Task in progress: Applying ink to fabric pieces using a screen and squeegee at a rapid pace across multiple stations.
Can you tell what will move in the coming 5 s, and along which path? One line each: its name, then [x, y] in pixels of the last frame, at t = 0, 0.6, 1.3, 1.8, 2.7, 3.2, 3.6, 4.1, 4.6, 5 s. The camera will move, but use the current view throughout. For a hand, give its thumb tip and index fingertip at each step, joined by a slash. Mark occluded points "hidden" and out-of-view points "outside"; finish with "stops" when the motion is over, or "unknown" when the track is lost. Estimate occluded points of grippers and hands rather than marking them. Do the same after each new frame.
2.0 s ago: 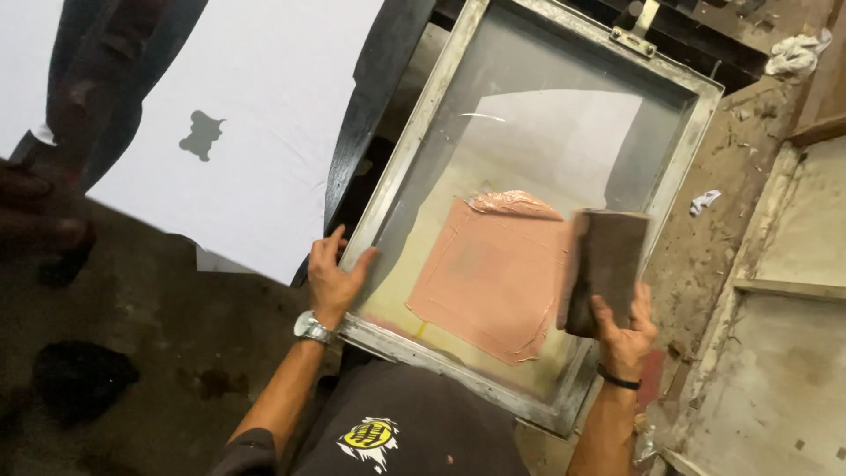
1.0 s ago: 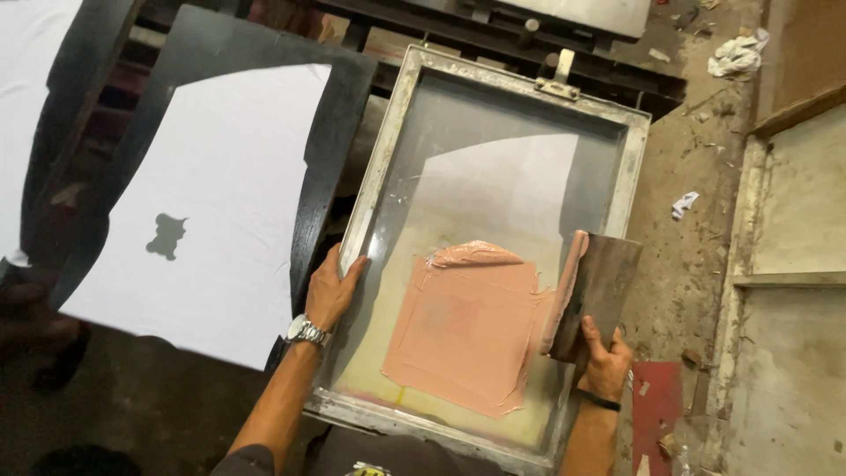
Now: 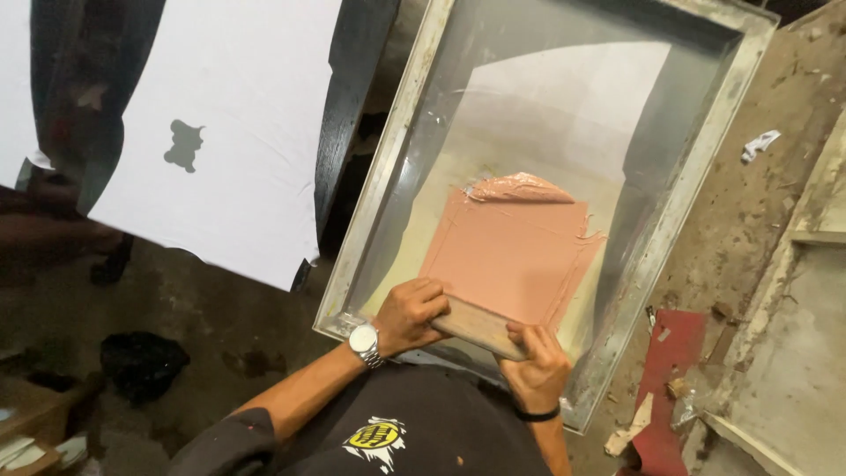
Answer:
metal-framed printing screen with peach ink: [545, 178] [545, 178] [545, 178] [545, 178] [545, 178] [534, 186] [511, 169] [476, 166] [507, 165] [505, 162]
wooden squeegee: [478, 325] [503, 292] [523, 254] [527, 261] [497, 315] [617, 271] [603, 263] [567, 230] [614, 251] [551, 279]
left hand: [467, 334]/[441, 314] [497, 291]/[459, 276] [513, 261]/[482, 234] [509, 265]/[488, 236] [488, 331]/[473, 280] [368, 225]/[354, 221] [350, 216]/[339, 210] [328, 195]/[317, 179] [337, 193]/[325, 183] [337, 188]/[327, 179]
right hand: [500, 348]/[510, 344] [525, 321]/[528, 302] [556, 285]/[556, 264] [558, 290]/[557, 271] [514, 342]/[521, 328] [606, 291]/[623, 292] [595, 289]/[638, 282] [565, 257]/[600, 253] [583, 283]/[595, 290] [527, 306]/[535, 322]

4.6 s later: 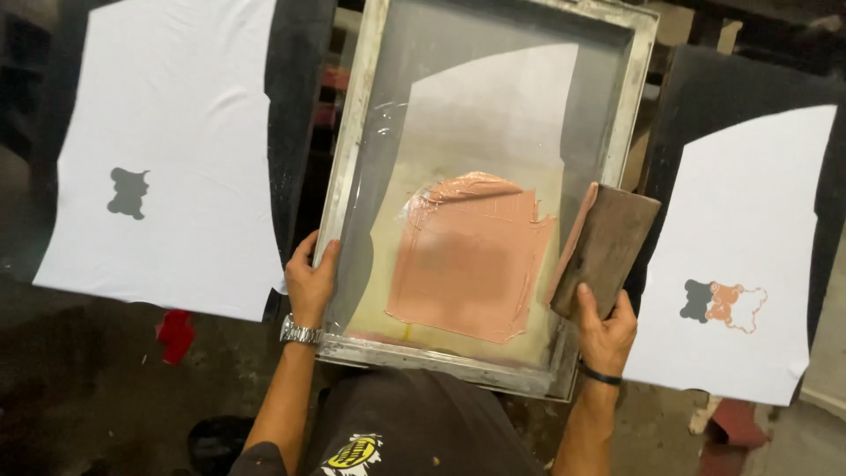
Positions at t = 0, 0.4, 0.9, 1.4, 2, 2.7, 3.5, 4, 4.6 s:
metal-framed printing screen with peach ink: [486, 185] [483, 183] [496, 176] [496, 176] [496, 176] [496, 176] [491, 185] [493, 194] [418, 172]
wooden squeegee: [605, 254] [552, 288] [490, 249] [456, 313] [463, 317] [474, 276] [515, 262] [563, 255] [497, 217]
left hand: [336, 243]/[321, 233] [335, 238]/[321, 229] [460, 248]/[434, 176] [418, 308]/[415, 306] [437, 309]/[421, 301] [459, 288]/[429, 267] [377, 261]/[334, 229] [319, 245]/[310, 243] [284, 224]/[271, 217]
right hand: [583, 288]/[594, 292] [536, 318]/[545, 332] [506, 287]/[523, 285] [493, 341]/[491, 313] [494, 335]/[497, 317] [505, 302]/[505, 283] [516, 289]/[565, 271] [550, 275]/[569, 275] [504, 242]/[523, 245]

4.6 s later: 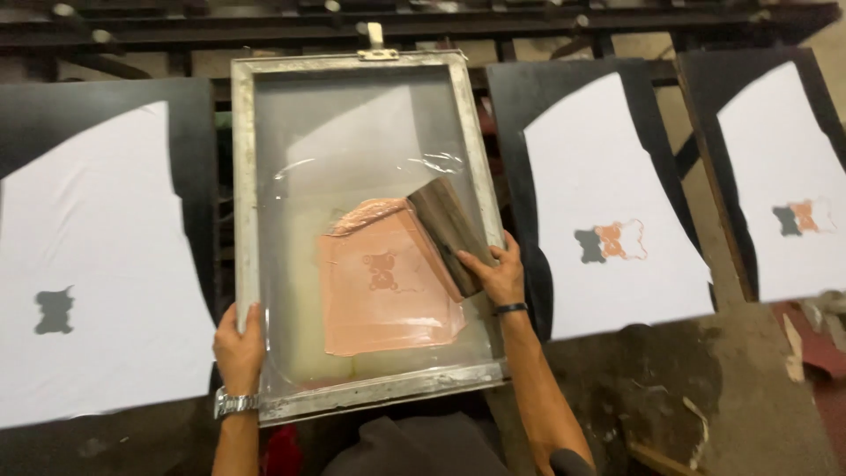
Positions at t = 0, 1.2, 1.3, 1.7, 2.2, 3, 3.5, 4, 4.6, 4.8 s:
metal-framed printing screen with peach ink: [370, 227] [397, 201] [397, 201] [397, 201] [397, 201] [397, 201] [394, 211] [316, 217] [345, 219] [354, 194]
wooden squeegee: [447, 238] [400, 293] [400, 247] [396, 327] [398, 273] [396, 290] [477, 240] [402, 233] [421, 229] [352, 230]
left hand: [258, 305]/[244, 304] [378, 306]/[360, 295] [384, 257]/[363, 244] [360, 343]/[351, 329] [389, 274]/[356, 274] [362, 303]/[314, 257] [262, 288]/[252, 296] [196, 297]/[202, 326] [210, 280]/[206, 284] [297, 244]/[248, 199]
right hand: [460, 257]/[478, 255] [435, 302]/[424, 289] [438, 254]/[426, 242] [439, 336]/[425, 323] [436, 281]/[428, 268] [419, 312]/[429, 298] [475, 260]/[492, 256] [414, 252]/[437, 270] [416, 247]/[444, 233] [369, 240]/[383, 234]

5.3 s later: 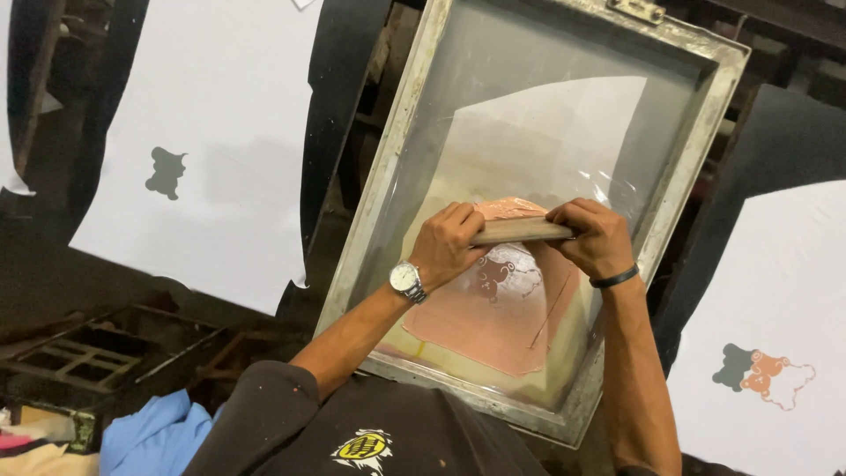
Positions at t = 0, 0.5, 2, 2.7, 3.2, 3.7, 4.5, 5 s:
metal-framed printing screen with peach ink: [531, 205] [531, 205] [531, 205] [531, 205] [530, 210] [440, 202] [482, 181] [482, 181]
wooden squeegee: [521, 231] [494, 304] [487, 317] [506, 296] [611, 304] [525, 275] [456, 244] [419, 307]
left hand: [494, 244]/[476, 234] [473, 297]/[455, 283] [471, 310]/[442, 301] [409, 285]/[367, 234] [364, 257]/[356, 255] [291, 241]/[278, 275] [413, 254]/[394, 185] [402, 302]/[375, 293]
right hand: [540, 234]/[559, 229] [527, 329]/[527, 318] [518, 344]/[518, 329] [510, 324]/[532, 324] [588, 321]/[613, 320] [529, 304]/[546, 331] [475, 264]/[487, 262] [456, 340]/[452, 322]

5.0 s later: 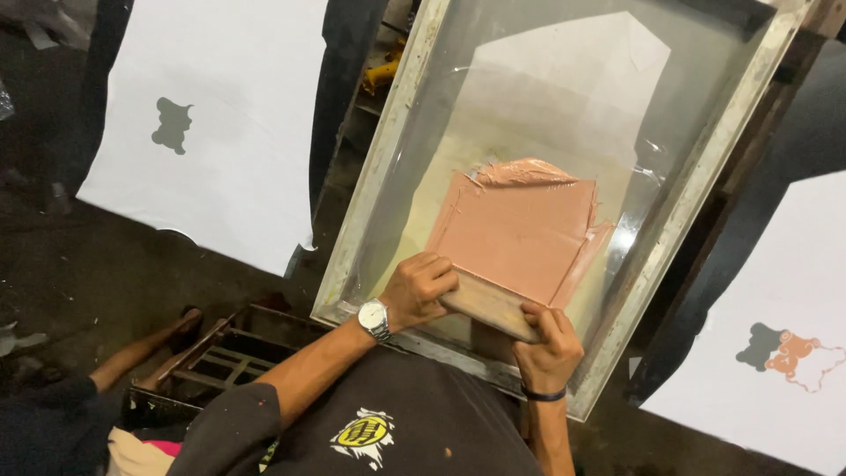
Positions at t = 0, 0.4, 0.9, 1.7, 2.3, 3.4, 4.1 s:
metal-framed printing screen with peach ink: [558, 169] [558, 169] [558, 169] [558, 169] [558, 169] [540, 188] [473, 171]
wooden squeegee: [489, 307] [532, 252] [491, 313] [479, 320] [515, 268] [633, 268] [562, 245]
left hand: [472, 301]/[443, 291] [519, 247]/[484, 225] [443, 294]/[445, 292] [461, 316]/[437, 307] [505, 264]/[469, 245] [365, 215]/[358, 214] [323, 192]/[316, 189]
right hand: [526, 341]/[524, 323] [565, 279]/[563, 262] [531, 344]/[524, 328] [514, 358]/[513, 338] [541, 291]/[547, 276] [604, 295]/[629, 292] [556, 277]/[573, 279]

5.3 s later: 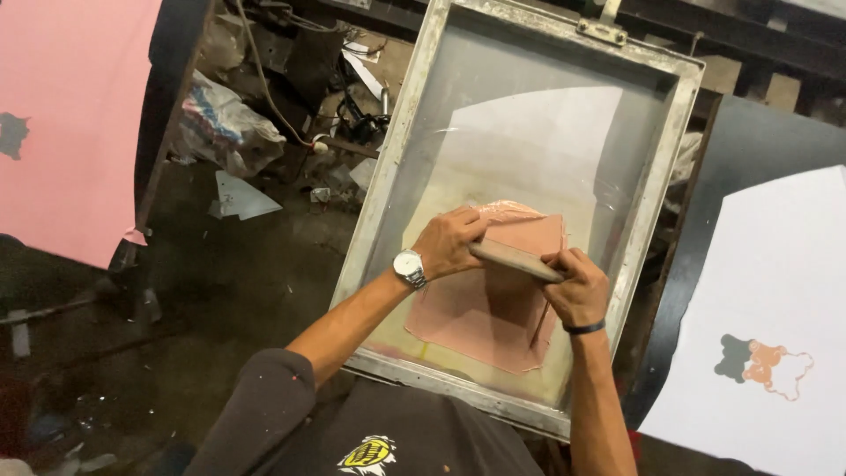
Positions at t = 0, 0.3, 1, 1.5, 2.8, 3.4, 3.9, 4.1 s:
metal-framed printing screen with peach ink: [518, 214] [518, 214] [518, 214] [518, 214] [518, 214] [523, 193] [533, 192] [536, 206]
wooden squeegee: [516, 262] [481, 324] [486, 280] [523, 275] [493, 311] [591, 286] [613, 284] [623, 286]
left hand: [498, 264]/[476, 240] [468, 335]/[441, 316] [471, 286]/[449, 267] [500, 276]/[480, 253] [478, 311]/[447, 291] [372, 243]/[357, 241] [375, 231]/[362, 231] [374, 226]/[366, 230]
right hand: [541, 279]/[548, 272] [511, 361]/[512, 342] [531, 305]/[543, 298] [548, 295]/[550, 282] [513, 326]/[523, 319] [577, 312]/[598, 309] [593, 304]/[610, 306] [613, 306]/[635, 299]

